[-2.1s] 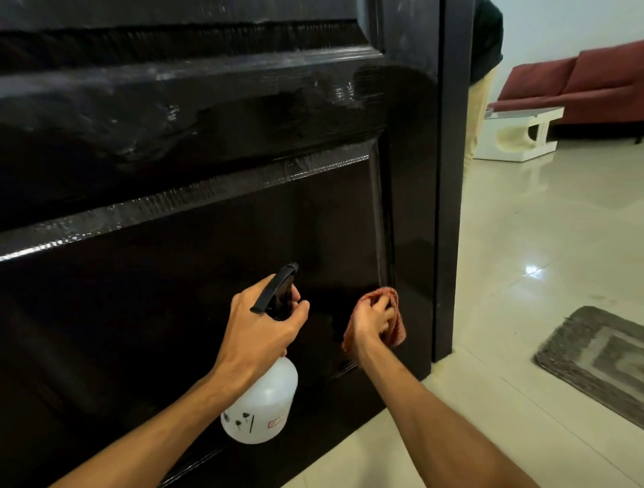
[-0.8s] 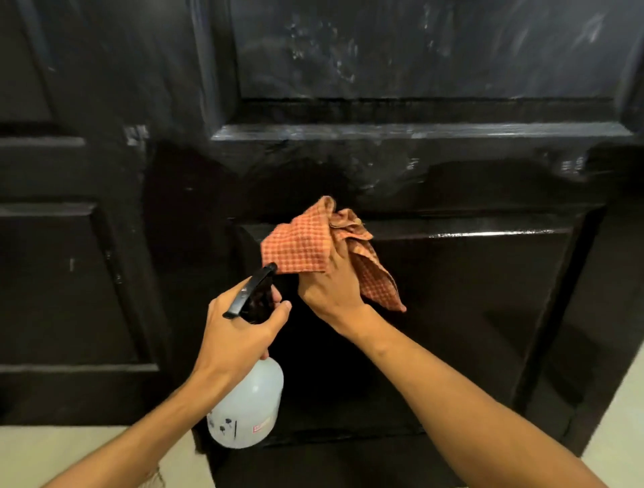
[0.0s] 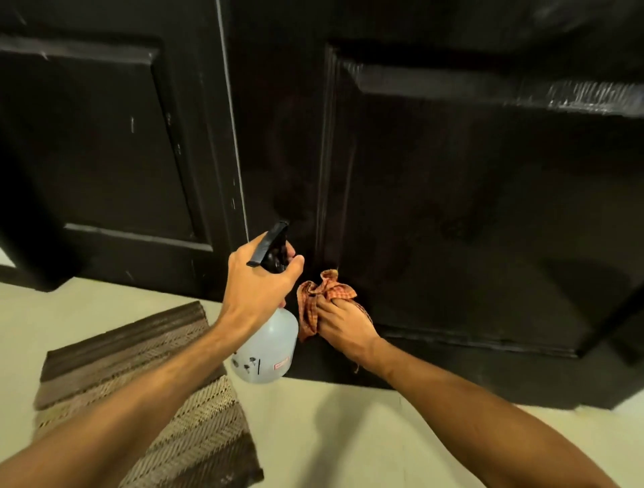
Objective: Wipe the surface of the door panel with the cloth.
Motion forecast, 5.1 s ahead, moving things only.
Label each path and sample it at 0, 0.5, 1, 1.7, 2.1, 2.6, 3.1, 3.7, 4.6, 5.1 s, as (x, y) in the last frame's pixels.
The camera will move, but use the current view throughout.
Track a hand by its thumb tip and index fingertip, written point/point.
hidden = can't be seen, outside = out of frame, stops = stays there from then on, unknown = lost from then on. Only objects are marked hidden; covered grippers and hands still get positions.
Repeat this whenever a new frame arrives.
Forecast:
translucent spray bottle with black trigger: (267, 322) (295, 358) (341, 372) (407, 359) (478, 361) (536, 341) (599, 303) (574, 238) (256, 144) (162, 134)
orange checkered cloth: (324, 299) (340, 343) (404, 339) (471, 358) (544, 367) (613, 337) outside outside outside (262, 24)
left hand: (299, 255)/(291, 258) (330, 304)/(325, 306) (379, 328)/(375, 329) (452, 334)/(452, 333) (522, 342)/(522, 341) (587, 320)/(587, 317) outside outside/(640, 179) (290, 37)/(279, 45) (190, 23)/(177, 22)
right hand: (339, 354)/(329, 336) (340, 392)/(331, 346) (389, 354)/(403, 336) (488, 350)/(485, 345) (557, 356)/(568, 355) (604, 329)/(609, 324) outside outside (336, 37)/(338, 0) (255, 70)/(219, 25)

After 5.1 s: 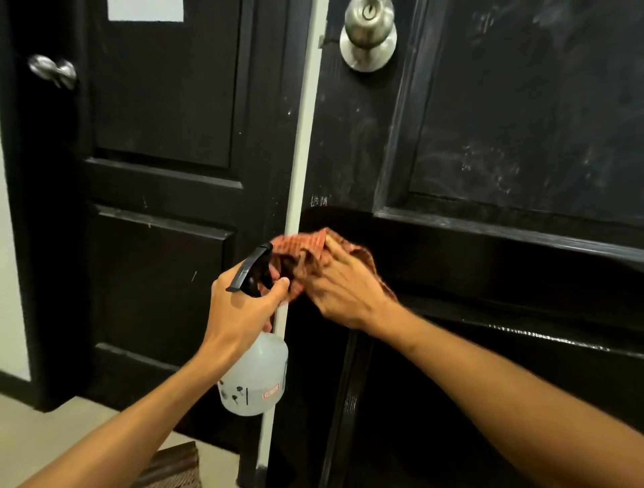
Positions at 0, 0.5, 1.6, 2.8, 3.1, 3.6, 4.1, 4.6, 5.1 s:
translucent spray bottle with black trigger: (255, 347) (370, 347) outside (321, 293) (299, 282) (321, 274) (431, 272) (553, 277) outside
orange checkered cloth: (320, 257) (452, 252) outside (388, 195) (346, 190) (391, 158) (523, 180) outside outside
left hand: (285, 279)/(279, 280) (405, 281)/(397, 284) outside (352, 225)/(341, 229) (326, 213)/(315, 217) (351, 204)/(340, 209) (473, 202)/(461, 206) (610, 213)/(595, 216) outside
right hand: (311, 283)/(292, 254) (445, 280)/(436, 240) outside (374, 221)/(368, 192) (329, 225)/(313, 196) (375, 188)/(373, 158) (500, 200)/(510, 173) outside outside

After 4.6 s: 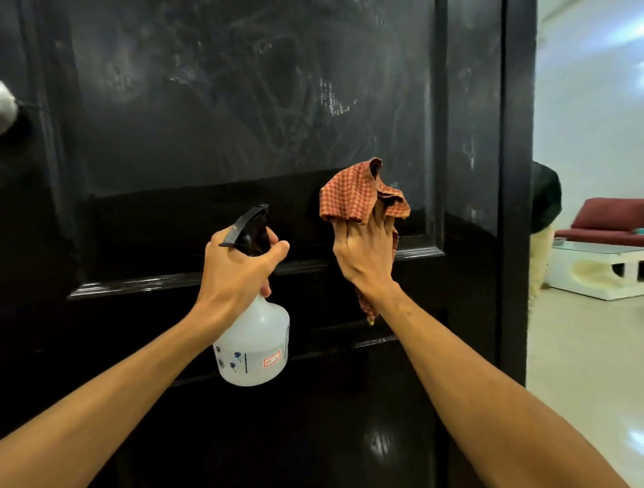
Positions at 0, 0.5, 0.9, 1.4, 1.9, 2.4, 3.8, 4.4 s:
translucent spray bottle with black trigger: (252, 314) (336, 292) (354, 294) (313, 292) (293, 290) (251, 332) outside outside
orange checkered cloth: (364, 204) (475, 197) (487, 223) (384, 209) (428, 184) (403, 267) (101, 209) (2, 182)
left hand: (281, 242)/(273, 247) (366, 228)/(359, 233) (383, 231)/(376, 236) (342, 224)/(334, 229) (321, 220)/(313, 226) (284, 254)/(275, 259) outside outside
right hand: (341, 218)/(347, 210) (452, 192)/(451, 196) (463, 219)/(460, 225) (362, 236)/(360, 228) (399, 179)/(422, 165) (371, 264)/(388, 251) (85, 260)/(90, 230) outside

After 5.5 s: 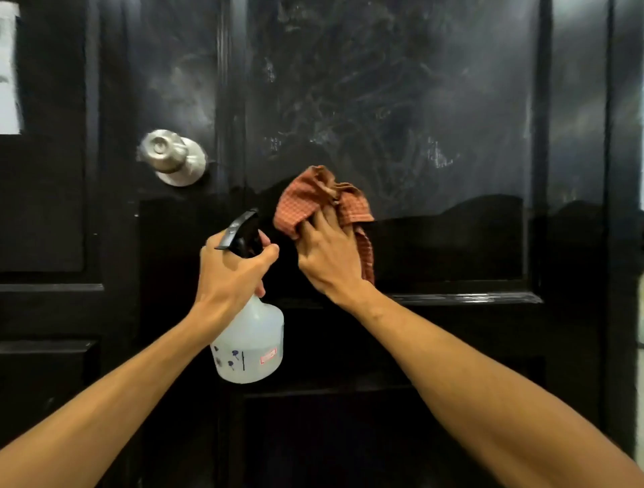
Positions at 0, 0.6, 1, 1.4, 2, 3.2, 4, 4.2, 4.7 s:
translucent spray bottle with black trigger: (248, 314) (386, 305) (390, 356) (283, 369) (214, 386) (455, 317) (421, 268) (398, 253) (300, 234)
orange checkered cloth: (324, 206) (539, 220) (530, 309) (386, 290) (302, 296) (542, 238) (569, 208) (504, 182) (371, 209)
left hand: (271, 245)/(266, 249) (415, 244)/(410, 247) (414, 293)/(409, 296) (312, 297)/(304, 300) (244, 306)/(239, 307) (487, 259)/(481, 262) (450, 210)/(445, 213) (425, 200)/(419, 202) (323, 196)/(323, 182)
right hand: (303, 241)/(303, 222) (512, 216)/(522, 198) (499, 302)/(521, 289) (359, 310)/(367, 286) (273, 317)/(277, 297) (508, 231)/(522, 212) (540, 196)/(566, 188) (473, 196)/(478, 174) (357, 233)/(345, 215)

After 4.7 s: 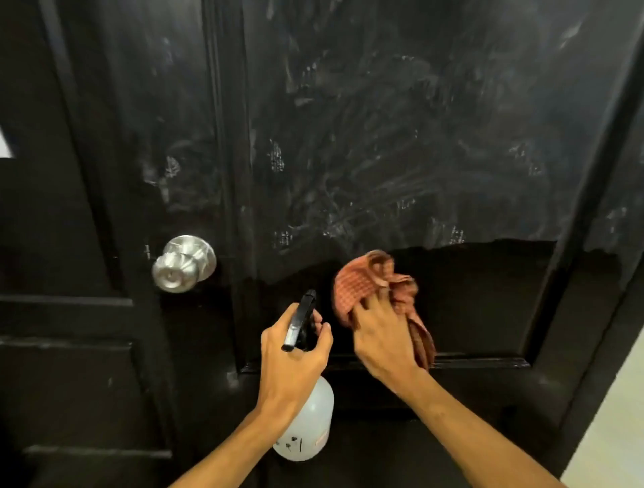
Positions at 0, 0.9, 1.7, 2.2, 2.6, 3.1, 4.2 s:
translucent spray bottle with black trigger: (304, 394) (208, 415) (201, 315) (150, 290) (128, 283) (109, 190) (272, 188)
orange checkered cloth: (377, 290) (265, 253) (206, 184) (170, 187) (205, 170) (247, 13) (380, 139)
left hand: (328, 324)/(328, 323) (232, 337)/(227, 338) (218, 246)/(208, 233) (168, 208)/(162, 199) (160, 190)/(153, 191) (146, 99)/(130, 106) (310, 120)/(298, 120)
right hand: (360, 321)/(351, 290) (270, 277)/(244, 249) (216, 205)/(170, 181) (213, 211)/(142, 179) (243, 190)/(171, 161) (251, 55)/(228, 3) (367, 174)/(367, 143)

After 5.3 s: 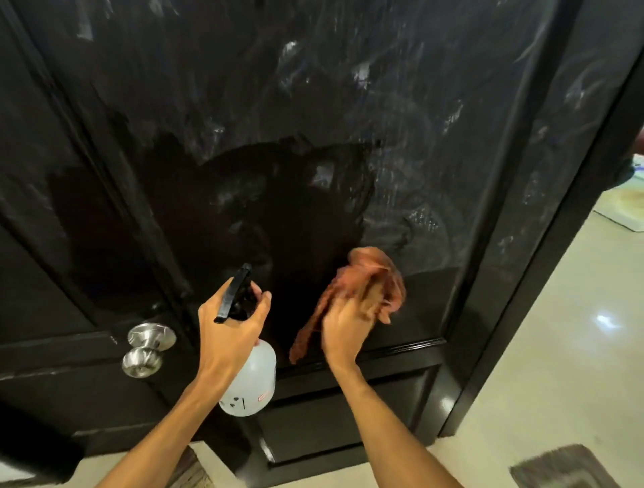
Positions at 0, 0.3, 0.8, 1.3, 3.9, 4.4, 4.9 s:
translucent spray bottle with black trigger: (247, 357) (306, 346) (371, 330) (407, 324) (524, 316) (528, 323) (520, 331)
orange checkered cloth: (360, 285) (370, 266) (409, 233) (442, 258) hidden (520, 224) (496, 270)
left hand: (268, 294)/(263, 297) (319, 285)/(314, 286) (373, 269)/(370, 272) (400, 265)/(400, 269) (501, 261)/(503, 267) (506, 269)/(505, 271) (494, 278)/(496, 280)
right hand: (344, 294)/(365, 276) (342, 291)/(348, 259) (395, 253)/(390, 223) (428, 277)/(425, 252) unknown

